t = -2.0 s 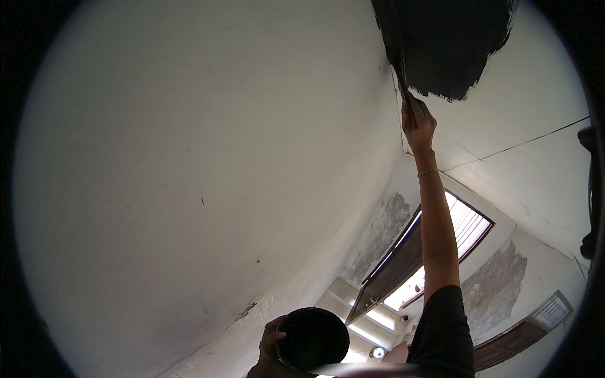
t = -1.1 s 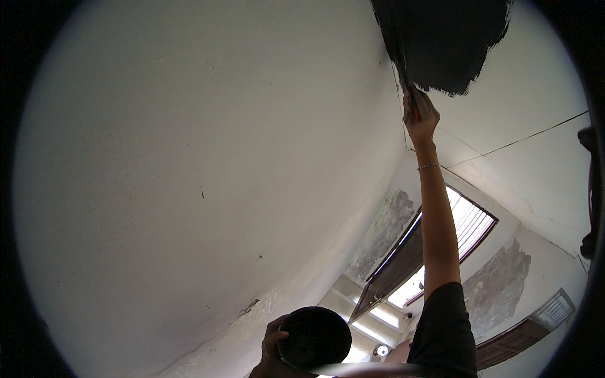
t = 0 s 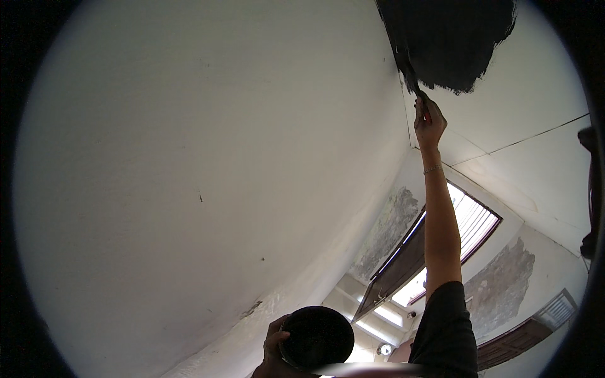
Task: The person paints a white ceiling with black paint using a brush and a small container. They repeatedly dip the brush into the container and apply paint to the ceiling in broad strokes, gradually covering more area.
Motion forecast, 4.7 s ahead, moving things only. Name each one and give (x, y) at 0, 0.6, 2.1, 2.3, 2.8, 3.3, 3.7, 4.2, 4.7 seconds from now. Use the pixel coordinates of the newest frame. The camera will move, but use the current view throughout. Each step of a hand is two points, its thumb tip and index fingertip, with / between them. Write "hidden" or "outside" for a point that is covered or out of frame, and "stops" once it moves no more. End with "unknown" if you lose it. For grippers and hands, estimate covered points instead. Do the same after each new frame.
round container of black paint: (317, 338) (315, 339) (315, 333) (315, 332) (316, 334) (315, 328) (316, 326) (316, 326) (328, 337)
wide paintbrush with red-tipped handle: (414, 84) (422, 86) (413, 95) (416, 108) (418, 112) (414, 116) (413, 120) (410, 101) (436, 215)
left hand: (323, 366)/(285, 330) (321, 369)/(284, 328) (295, 341)/(279, 305) (291, 338)/(279, 305) (285, 332)/(278, 307) (302, 357)/(276, 309) (313, 368)/(286, 318) (316, 370)/(287, 318) (324, 368)/(301, 326)
right hand: (418, 97)/(421, 91) (421, 100)/(424, 94) (415, 109)/(418, 104) (418, 118)/(421, 113) (418, 120)/(420, 116) (416, 123)/(417, 120) (415, 125)/(416, 121) (410, 113)/(413, 107) (454, 225)/(447, 221)

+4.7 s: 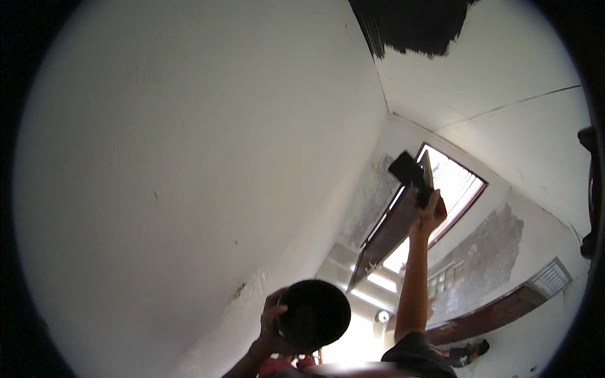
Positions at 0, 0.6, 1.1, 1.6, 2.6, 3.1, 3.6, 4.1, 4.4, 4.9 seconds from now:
round container of black paint: (314, 314) (373, 325) (381, 325) (382, 324) (392, 306) (389, 303) (390, 314) (392, 322) (386, 324) hidden
wide paintbrush with red-tipped handle: (416, 181) (452, 321) (429, 337) (399, 321) (459, 293) (462, 276) (450, 310) (443, 329) (429, 340) (428, 335)
left hand: (314, 345)/(285, 305) (365, 355)/(354, 314) (375, 347)/(374, 317) (377, 346)/(374, 318) (387, 336)/(381, 297) (383, 336)/(374, 292) (385, 342)/(375, 307) (386, 349)/(383, 320) (379, 347)/(376, 316) unknown
right hand: (435, 191)/(428, 187) (465, 347)/(469, 336) (452, 339)/(448, 332) (395, 320)/(402, 324) (499, 282)/(486, 282) (494, 286)/(490, 270) (484, 304)/(476, 303) (463, 322)/(462, 316) (451, 332)/(449, 329) (441, 329)/(435, 332)

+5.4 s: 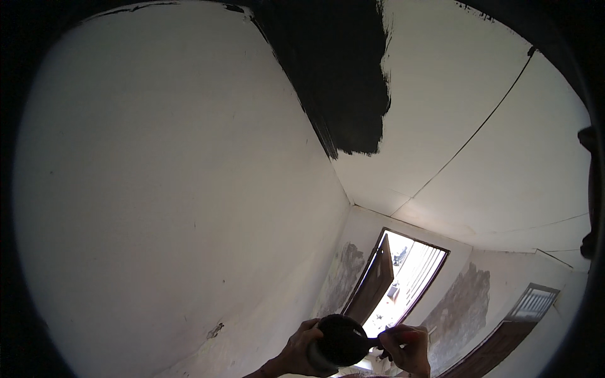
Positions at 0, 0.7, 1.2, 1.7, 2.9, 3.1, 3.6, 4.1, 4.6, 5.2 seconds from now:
round container of black paint: hidden (339, 341) (339, 338) (339, 337) (338, 332) (340, 330) (334, 323) (310, 340) (295, 341) (286, 338)
wide paintbrush with red-tipped handle: (372, 342) (376, 341) (389, 326) (389, 331) (383, 328) (381, 328) (373, 307) (385, 169) (393, 153) (383, 164)
right hand: (383, 334)/(378, 337) (390, 328)/(389, 333) (416, 312)/(413, 310) (408, 321)/(410, 318) (397, 328)/(404, 318) (386, 335)/(390, 326) (378, 330)/(377, 323) (394, 180)/(382, 172) (401, 174)/(389, 162) (389, 177)/(379, 171)

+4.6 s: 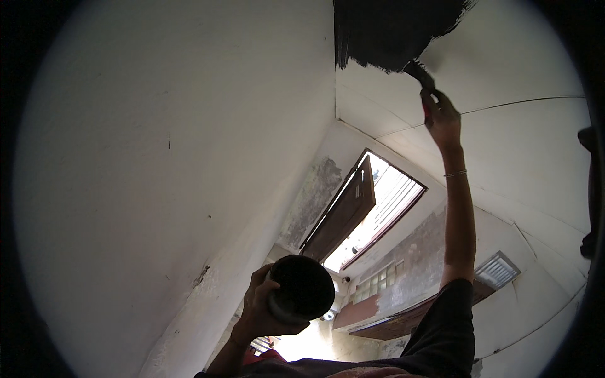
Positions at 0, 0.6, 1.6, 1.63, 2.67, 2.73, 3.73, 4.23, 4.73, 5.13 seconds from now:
wide paintbrush with red-tipped handle: (423, 79) (406, 86) (400, 84) (400, 82) (489, 57) (487, 57) (455, 60) (454, 60) (543, 50) (429, 76)
left hand: (306, 320)/(282, 282) (299, 317)/(270, 281) (302, 322)/(274, 288) (302, 323)/(274, 288) (303, 326)/(276, 286) (302, 325)/(275, 286) (303, 327)/(274, 288) (304, 330)/(277, 290) (308, 331)/(283, 291) (301, 330)/(274, 293)
right hand: (426, 104)/(419, 87) (408, 102)/(401, 92) (403, 96)/(397, 88) (401, 94)/(395, 87) (476, 79)/(470, 65) (472, 81)/(464, 67) (450, 81)/(450, 72) (456, 76)/(456, 69) (532, 69)/(536, 60) (417, 90)/(418, 90)

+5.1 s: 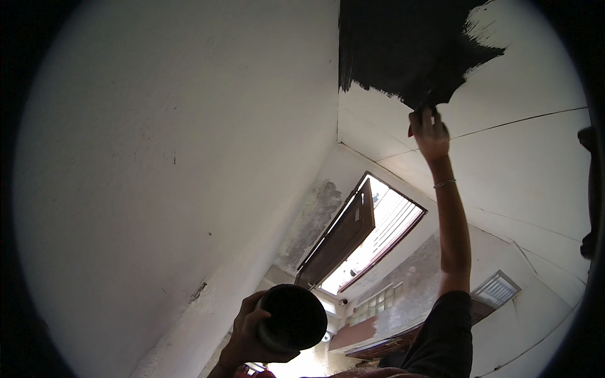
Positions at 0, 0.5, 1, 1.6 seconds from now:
round container of black paint: (292, 318) (281, 317) (299, 328) (297, 335)
wide paintbrush with red-tipped handle: (430, 99) (419, 97) hidden (445, 80)
left hand: (298, 350)/(272, 312) (291, 346)/(260, 310) (303, 360)/(280, 320) (301, 366)/(276, 329)

